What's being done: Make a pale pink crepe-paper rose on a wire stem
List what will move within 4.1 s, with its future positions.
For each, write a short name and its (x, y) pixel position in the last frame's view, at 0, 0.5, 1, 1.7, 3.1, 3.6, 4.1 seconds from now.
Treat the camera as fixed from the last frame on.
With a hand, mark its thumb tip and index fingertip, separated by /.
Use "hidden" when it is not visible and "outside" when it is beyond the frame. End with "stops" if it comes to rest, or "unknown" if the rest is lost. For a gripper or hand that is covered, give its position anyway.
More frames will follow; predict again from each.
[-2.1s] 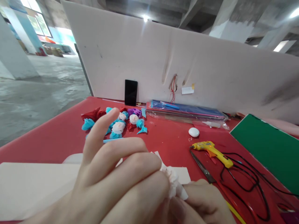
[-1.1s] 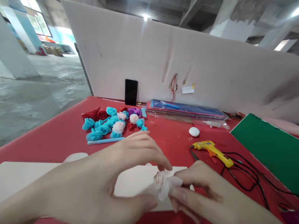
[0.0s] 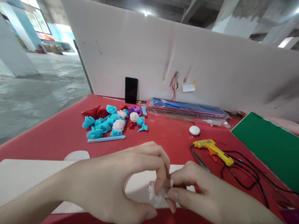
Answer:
pale pink crepe-paper rose on wire stem: (156, 192) (156, 199) (154, 208) (157, 210) (156, 194) (157, 190) (162, 179)
left hand: (140, 207)/(152, 199) outside/(163, 198) outside/(153, 213) outside/(154, 207) (156, 218)/(157, 200) outside/(158, 210) (164, 202)/(178, 179)
right hand: (167, 198)/(169, 217) (165, 202)/outside (162, 213)/outside (167, 220)/outside (166, 188)/(177, 193) (167, 181)/(179, 195) (177, 189)/(191, 207)

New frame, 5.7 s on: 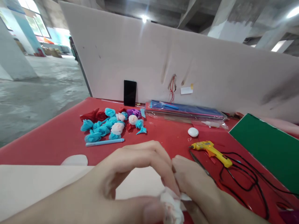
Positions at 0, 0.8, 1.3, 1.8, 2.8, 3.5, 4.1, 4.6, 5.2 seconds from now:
pale pink crepe-paper rose on wire stem: (171, 208) (152, 200) (154, 206) (160, 202) hidden (176, 222) (179, 213) (187, 175) (176, 159)
right hand: (170, 190)/(175, 207) (150, 197)/(148, 204) (151, 201)/(143, 223) (161, 197)/outside outside/(162, 211) outside (159, 209)/(162, 201) (168, 181)/(169, 193) (167, 165)/(157, 179)

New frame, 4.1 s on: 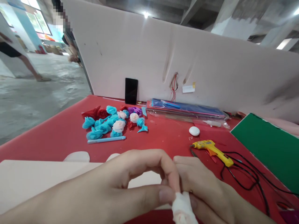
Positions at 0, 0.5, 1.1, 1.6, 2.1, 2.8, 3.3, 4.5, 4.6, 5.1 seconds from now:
pale pink crepe-paper rose on wire stem: (183, 210) (191, 173) (179, 157) (178, 157) (180, 155) (178, 160) (176, 156) (175, 151) (174, 150) (172, 150)
left hand: (178, 190)/(172, 199) (174, 173)/(178, 182) (180, 162)/(177, 168) (176, 165)/(173, 171) (176, 164)/(175, 169) (177, 169)/(165, 174) (177, 163)/(165, 177) (166, 147)/(169, 158) (167, 144)/(171, 152) (161, 148)/(168, 155)
right hand: (162, 205)/(165, 198) (170, 178)/(172, 190) (170, 163)/(159, 176) (173, 158)/(164, 179) (174, 157)/(166, 178) (166, 159)/(158, 177) (167, 161)/(154, 176) (166, 154)/(164, 176) (165, 152)/(162, 173) (165, 153)/(163, 172)

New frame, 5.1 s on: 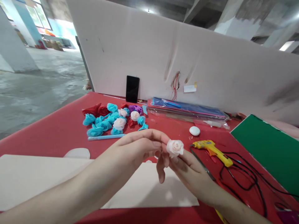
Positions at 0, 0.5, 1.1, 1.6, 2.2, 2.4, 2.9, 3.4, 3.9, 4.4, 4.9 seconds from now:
pale pink crepe-paper rose on wire stem: (175, 148) (176, 150) (177, 152) (175, 148) (176, 148) (178, 149) (187, 147) (183, 148) (188, 152) (184, 170) (181, 166)
left hand: (165, 146)/(172, 153) (164, 147)/(171, 154) (166, 148)/(168, 155) (164, 148)/(168, 155) (166, 148)/(170, 150) (165, 143)/(171, 143) (166, 144)/(173, 144) (162, 146)/(171, 139) (159, 139)/(166, 132) (171, 161)/(186, 167) (180, 173)/(186, 175)
right hand: (168, 151)/(165, 171) (170, 153)/(165, 173) (171, 152)/(162, 164) (171, 148)/(162, 159) (172, 148)/(166, 157) (175, 148)/(165, 156) (176, 150)/(161, 162) (175, 148)/(165, 162) (180, 149)/(170, 167) (174, 165)/(178, 180) (176, 174)/(182, 197)

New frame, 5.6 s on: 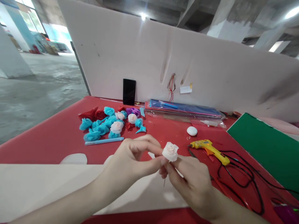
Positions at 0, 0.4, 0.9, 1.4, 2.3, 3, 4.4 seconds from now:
pale pink crepe-paper rose on wire stem: (171, 152) (169, 146) (170, 153) (173, 150) (164, 142) (143, 161) (157, 156)
pale pink crepe-paper petal: (108, 160) (108, 160) (108, 160) (108, 160) (108, 160) (108, 160) (114, 152)
left hand: (170, 160)/(172, 168) (173, 154)/(177, 171) (184, 164)/(170, 182) (173, 158)/(174, 171) unknown
right hand: (163, 161)/(160, 178) (165, 158)/(166, 185) (171, 167)/(174, 191) (170, 160)/(153, 185) (166, 152)/(170, 171) (148, 170)/(151, 185) (155, 163)/(148, 174)

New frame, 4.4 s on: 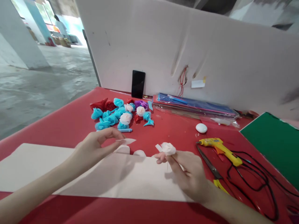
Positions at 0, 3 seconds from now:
pale pink crepe-paper rose on wire stem: (168, 149) (186, 164)
pale pink crepe-paper petal: (126, 141) (184, 153)
left hand: (125, 138)/(122, 142) (195, 157)/(207, 158)
right hand: (167, 157)/(159, 166) (206, 166)/(196, 181)

